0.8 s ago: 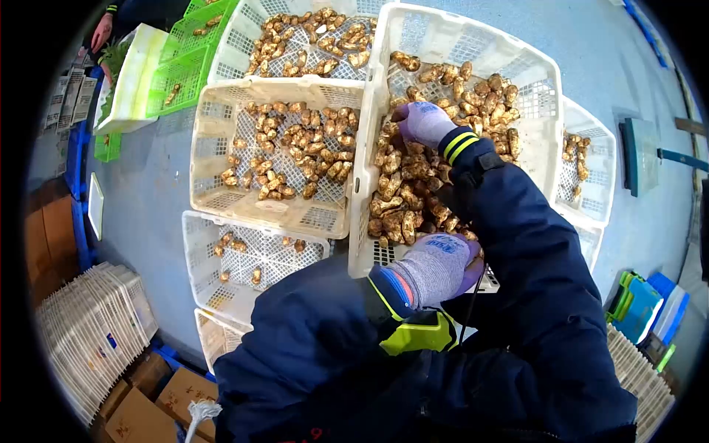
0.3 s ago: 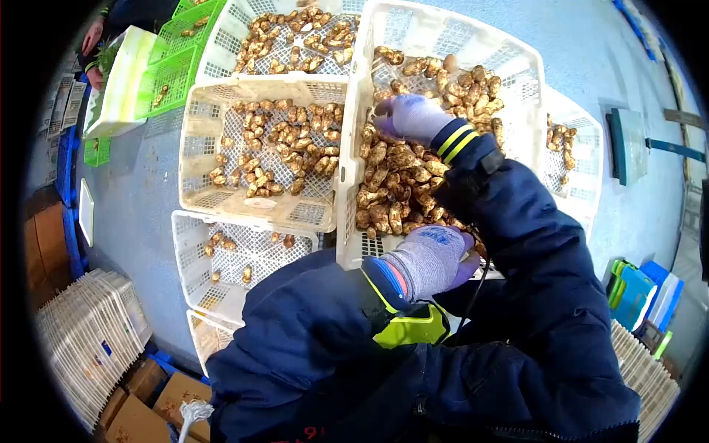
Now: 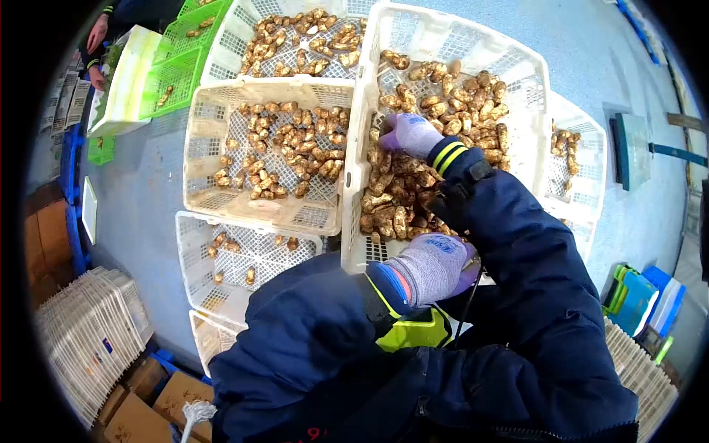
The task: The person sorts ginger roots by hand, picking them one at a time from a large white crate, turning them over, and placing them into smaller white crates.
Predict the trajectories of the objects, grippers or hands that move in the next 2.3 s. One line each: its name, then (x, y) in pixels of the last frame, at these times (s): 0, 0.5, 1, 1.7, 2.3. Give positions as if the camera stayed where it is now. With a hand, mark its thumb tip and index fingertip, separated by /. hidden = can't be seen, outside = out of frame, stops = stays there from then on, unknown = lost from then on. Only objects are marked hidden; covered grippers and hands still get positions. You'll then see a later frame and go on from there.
curved brown ginger-like root: hidden hidden hidden (430, 94) (448, 132)
left hand: (477, 269)/(462, 259) (475, 271)/(463, 259) (474, 272)/(464, 256) (477, 271)/(466, 257) (451, 197)/(443, 175)
right hand: (383, 141)/(386, 133) (390, 149)/(378, 125) (494, 114)/(488, 86) (441, 114)/(430, 93) (463, 124)/(445, 113)

